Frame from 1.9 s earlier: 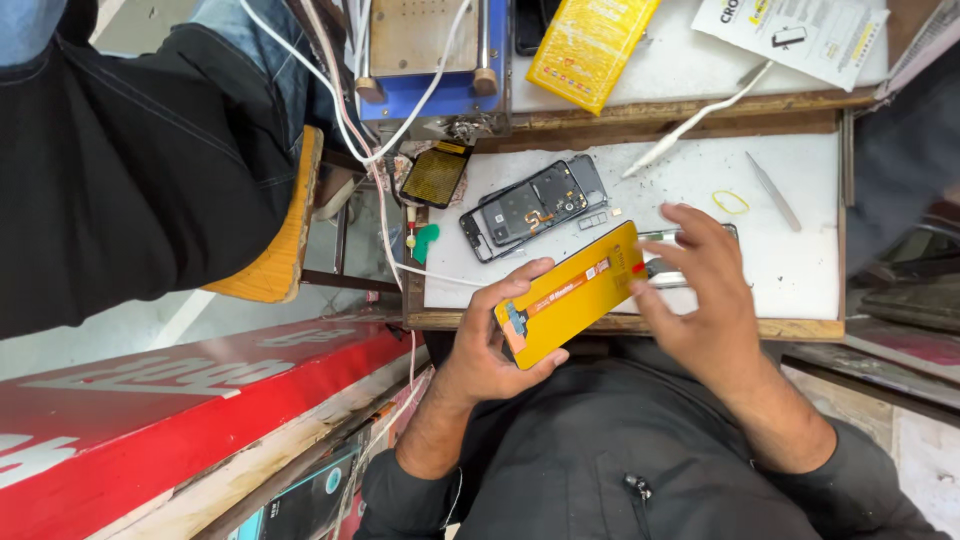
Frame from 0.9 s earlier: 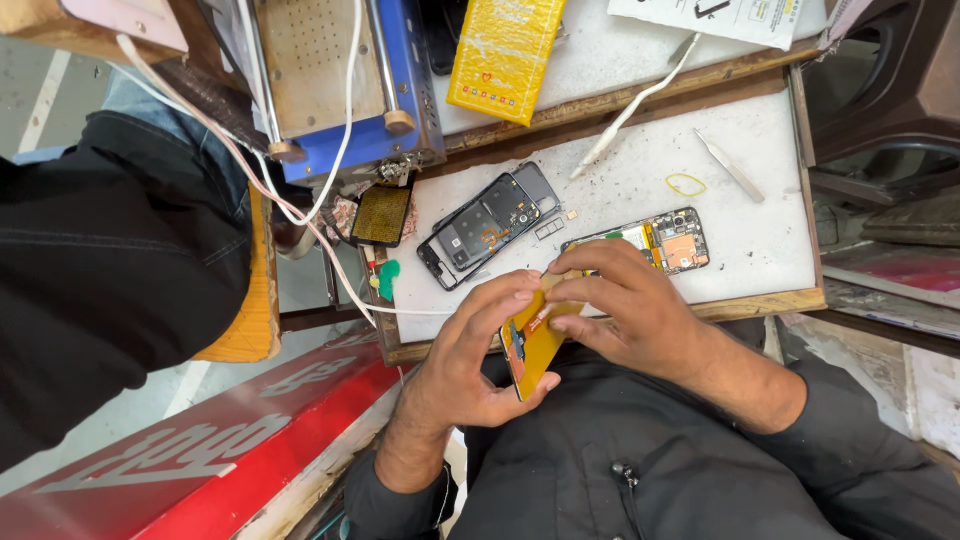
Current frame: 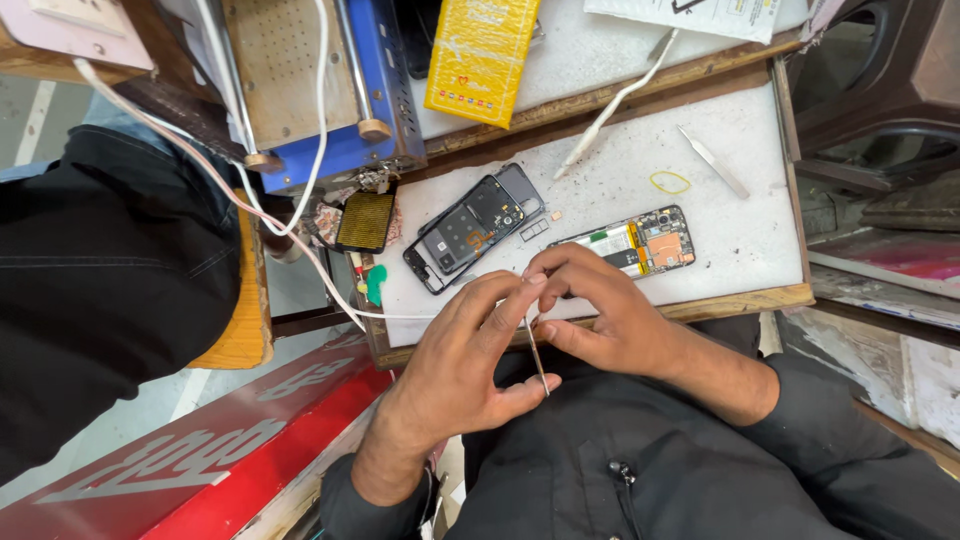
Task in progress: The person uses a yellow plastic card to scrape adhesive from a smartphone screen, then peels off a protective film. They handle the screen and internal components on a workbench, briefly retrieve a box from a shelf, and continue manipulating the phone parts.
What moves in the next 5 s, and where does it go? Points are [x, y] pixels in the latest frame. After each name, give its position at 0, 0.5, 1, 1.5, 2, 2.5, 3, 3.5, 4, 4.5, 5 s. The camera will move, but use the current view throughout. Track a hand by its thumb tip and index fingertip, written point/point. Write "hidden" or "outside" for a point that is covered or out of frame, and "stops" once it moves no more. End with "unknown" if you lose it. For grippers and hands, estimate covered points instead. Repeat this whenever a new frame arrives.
phone screen with yellow backing: [534, 337] [506, 277] [518, 275] [524, 269] stops
left hand: [547, 384]/[539, 278] [545, 313]/[551, 219] [621, 264]/[630, 246] [621, 256]/[640, 236] [622, 260]/[640, 234] [623, 259]/[641, 233] [623, 260]/[640, 232] [621, 262]/[641, 231] [619, 258]/[643, 231] [617, 259]/[642, 232] [625, 263]/[643, 235]
right hand: [543, 330]/[547, 307] [601, 262]/[599, 248] [645, 245]/[642, 229] [698, 251]/[696, 236] [692, 251]/[693, 238] stops

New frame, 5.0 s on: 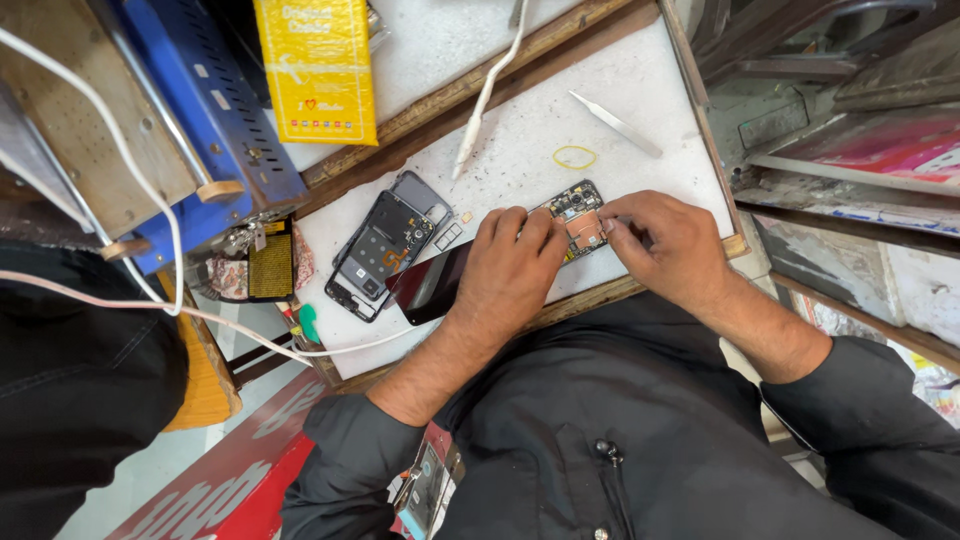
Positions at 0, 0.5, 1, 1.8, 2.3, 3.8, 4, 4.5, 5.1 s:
phone screen with yellow backing: [451, 276] [457, 283] [441, 238] stops
left hand: [550, 253]/[559, 221] [468, 320]/[459, 261] [429, 282]/[436, 233] [460, 312]/[449, 295] [462, 310]/[449, 291] [535, 414]/[540, 373] [600, 471]/[638, 432] [510, 367]/[544, 357] [498, 333]/[503, 327]
right hand: [606, 225]/[603, 211] [572, 263]/[549, 229] [568, 256]/[555, 230] [579, 267]/[573, 252] [581, 254]/[594, 242] [582, 254]/[624, 240] [580, 254]/[619, 238] [584, 255]/[624, 240] [580, 253]/[614, 240]

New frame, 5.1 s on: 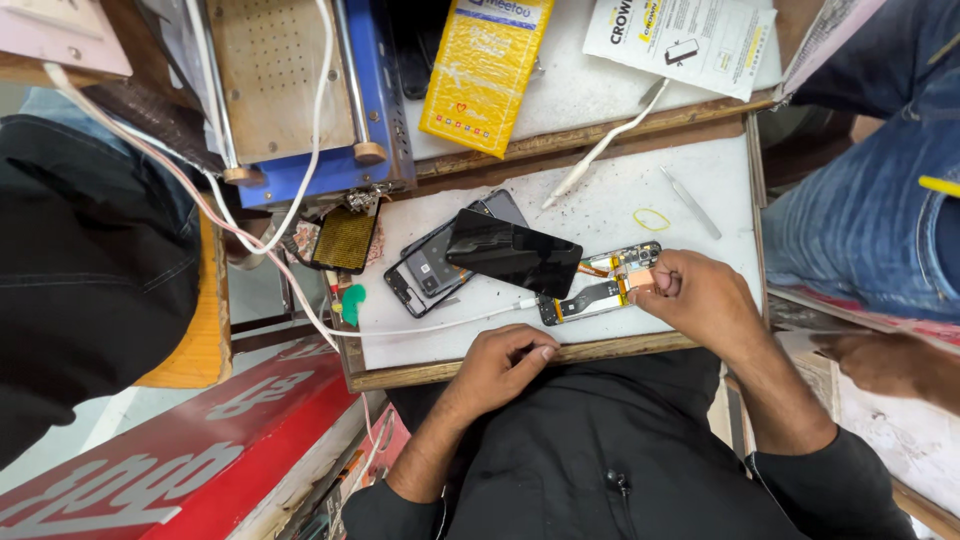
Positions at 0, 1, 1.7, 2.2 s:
left hand: [550, 350]/[552, 346] [549, 350]/[553, 346] [548, 350]/[554, 346] [567, 325]/[576, 284]
right hand: [639, 298]/[674, 294] [647, 303]/[632, 271] stops

